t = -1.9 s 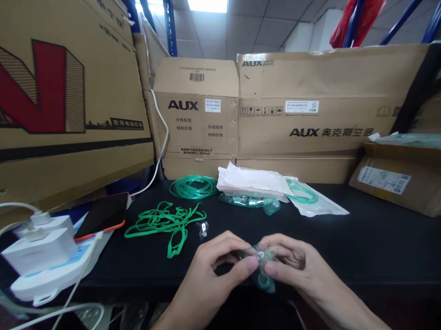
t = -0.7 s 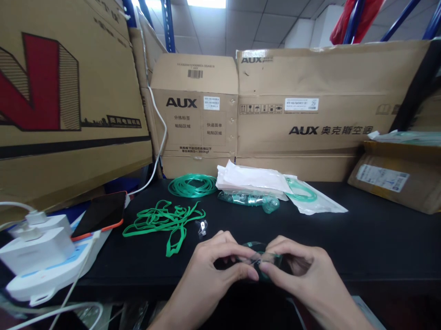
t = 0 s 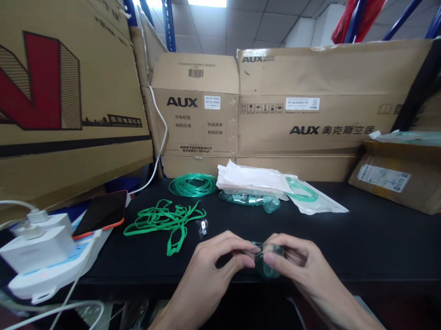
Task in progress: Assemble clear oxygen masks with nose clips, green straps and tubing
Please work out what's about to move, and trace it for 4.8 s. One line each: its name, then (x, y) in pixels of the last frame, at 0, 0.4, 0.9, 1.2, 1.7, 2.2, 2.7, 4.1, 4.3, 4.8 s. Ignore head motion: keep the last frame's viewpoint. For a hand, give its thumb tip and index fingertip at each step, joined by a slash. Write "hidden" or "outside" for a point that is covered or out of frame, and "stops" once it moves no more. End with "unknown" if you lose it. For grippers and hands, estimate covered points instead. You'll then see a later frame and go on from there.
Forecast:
clear green oxygen mask: (267, 260) (264, 258) (264, 258) (263, 260) (263, 262) (265, 267) (265, 275) (262, 249) (263, 239) (259, 236)
metal nose clip: (260, 254) (259, 254) (261, 257) (260, 259) (261, 262) (263, 267) (264, 282) (257, 246) (257, 240) (252, 239)
left hand: (251, 257)/(261, 257) (251, 256)/(260, 259) (248, 255)/(257, 263) (249, 257)/(257, 267) (250, 259)/(259, 271) (261, 275)/(262, 272) (259, 280)/(263, 288) (250, 257)/(254, 265) (243, 255)/(252, 247) (168, 223)/(170, 226)
right hand: (259, 262)/(261, 261) (259, 261)/(262, 261) (260, 266)/(263, 269) (259, 273)/(261, 272) (259, 272)/(262, 276) (266, 283)/(267, 274) (267, 285)/(272, 289) (259, 265)/(255, 237) (268, 249)/(255, 232) (265, 251)/(251, 232)

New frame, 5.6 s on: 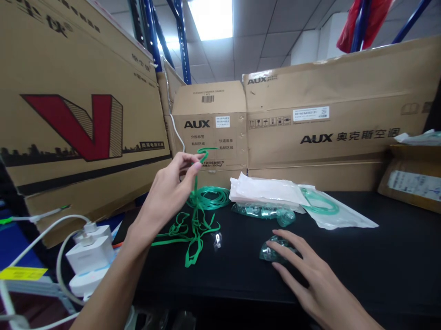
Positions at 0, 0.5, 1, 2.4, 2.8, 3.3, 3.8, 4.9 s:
clear green oxygen mask: (276, 250) (294, 240) (310, 236) (296, 246) (297, 246) (297, 246) (297, 246) (281, 243)
metal nose clip: (267, 251) (286, 242) (302, 235) (294, 231) (295, 231) (296, 231) (295, 232) (275, 234)
green elastic strap: (197, 183) (270, 211) (262, 244) (266, 247) (264, 244) (264, 243) (263, 244) (263, 252)
left hand: (200, 165)/(200, 164) (252, 193)/(256, 196) (251, 247)/(253, 250) (276, 247)/(280, 253) (273, 240)/(273, 249) (271, 238)/(272, 247) (272, 239)/(274, 248) (278, 245)/(283, 262)
right hand: (280, 265)/(266, 245) (299, 247)/(285, 235) (313, 242)/(301, 229) (300, 234)/(288, 223) (298, 243)/(290, 225) (298, 243)/(290, 225) (298, 244)/(289, 224) (287, 253)/(282, 256)

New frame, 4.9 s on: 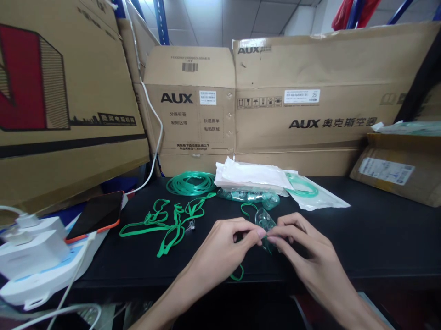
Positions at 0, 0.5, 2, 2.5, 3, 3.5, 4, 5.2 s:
clear green oxygen mask: (267, 227) (264, 229) (268, 231) (274, 228) (279, 231) (272, 207) (267, 211) (265, 223)
metal nose clip: (261, 218) (259, 220) (263, 220) (271, 224) (271, 224) hidden hidden hidden
green elastic strap: (248, 237) (247, 239) (265, 240) (258, 261) (242, 251) (252, 239) (254, 231) (248, 239)
left hand: (264, 230)/(267, 245) (267, 235)/(271, 243) (268, 239)/(271, 242) (270, 245)/(274, 244) (248, 203)/(256, 205) (241, 189)/(243, 192) (242, 213)/(251, 219) (248, 220)/(255, 222)
right hand: (272, 237)/(267, 240) (273, 237)/(272, 245) (299, 216)/(302, 228) (273, 237)/(266, 215) (276, 235)/(268, 223) (271, 215)/(266, 203) (268, 221)/(266, 209) (261, 236)/(267, 219)

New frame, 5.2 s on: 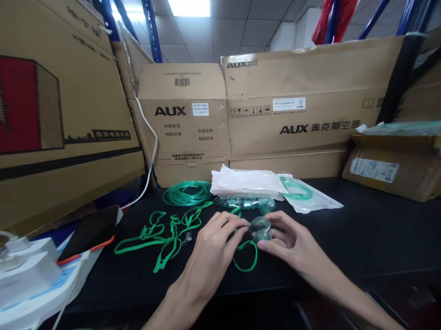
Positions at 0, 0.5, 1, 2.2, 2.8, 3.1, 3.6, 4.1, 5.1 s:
clear green oxygen mask: (260, 230) (266, 250) (281, 239) (262, 236) (267, 235) (286, 215) (268, 238) stops
green elastic strap: (245, 247) (246, 255) (252, 236) (249, 241) (258, 252) (263, 232) (243, 246) stops
coiled green tubing: (187, 192) (187, 192) (187, 192) (187, 192) (187, 192) (187, 192) (187, 192) (188, 192) (184, 164)
left hand: (244, 228)/(251, 229) (249, 236)/(256, 241) (231, 231)/(237, 230) (254, 244)/(259, 238) (253, 245)/(263, 242) (253, 248)/(254, 233) (219, 225)/(221, 224) (189, 184)/(186, 179) (175, 151)/(170, 146)
right hand: (257, 243)/(263, 226) (262, 231)/(258, 235) (278, 225)/(277, 230) (285, 234)/(282, 237) (280, 229)/(273, 215) (289, 217)/(287, 209) (267, 249)/(259, 226) stops

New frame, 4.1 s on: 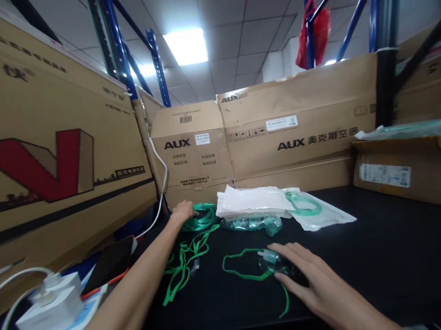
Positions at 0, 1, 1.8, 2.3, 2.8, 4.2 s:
coiled green tubing: (198, 215) (192, 188) (185, 199) (191, 197) (185, 183) (181, 159)
left hand: (198, 207)/(195, 202) (183, 178)/(179, 174) (183, 176)/(180, 173) (184, 168)/(182, 166) (176, 148)/(178, 158) (192, 179)/(196, 178)
right hand: (278, 276)/(268, 247) (281, 276)/(270, 247) (281, 266)/(270, 240) (281, 268)/(273, 237) (225, 191)/(228, 194) (188, 145)/(190, 146)

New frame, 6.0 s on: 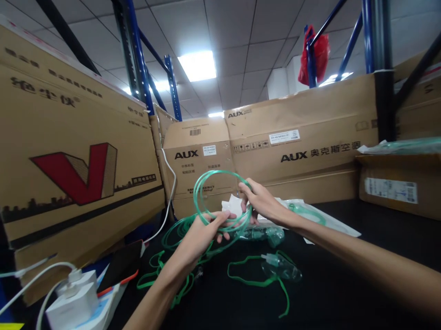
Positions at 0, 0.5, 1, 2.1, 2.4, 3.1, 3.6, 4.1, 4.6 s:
clear green oxygen mask: (281, 267) (311, 266) (328, 253) (326, 253) (326, 253) (326, 253) (326, 253) (337, 232) (280, 275)
green elastic strap: (255, 279) (287, 279) (304, 269) (297, 267) (297, 267) (297, 267) (297, 267) (305, 254) (267, 247)
coiled green tubing: (222, 201) (234, 257) (251, 281) (255, 310) (253, 314) (250, 295) (259, 288) (249, 278) (243, 280)
left hand: (235, 212)/(239, 221) (244, 251)/(243, 272) (235, 287)/(227, 277) (233, 286)/(231, 281) (227, 282)/(235, 253) outside/(262, 324) (222, 291)/(243, 292) (257, 313)/(267, 304) (255, 306)/(257, 306)
right hand: (237, 184)/(236, 192) (305, 277)/(292, 259) (319, 258)/(302, 244) (288, 293)/(266, 290) outside/(267, 311) outside/(257, 314) (323, 278)/(306, 256) (334, 245)/(326, 222) (284, 287)/(273, 264)

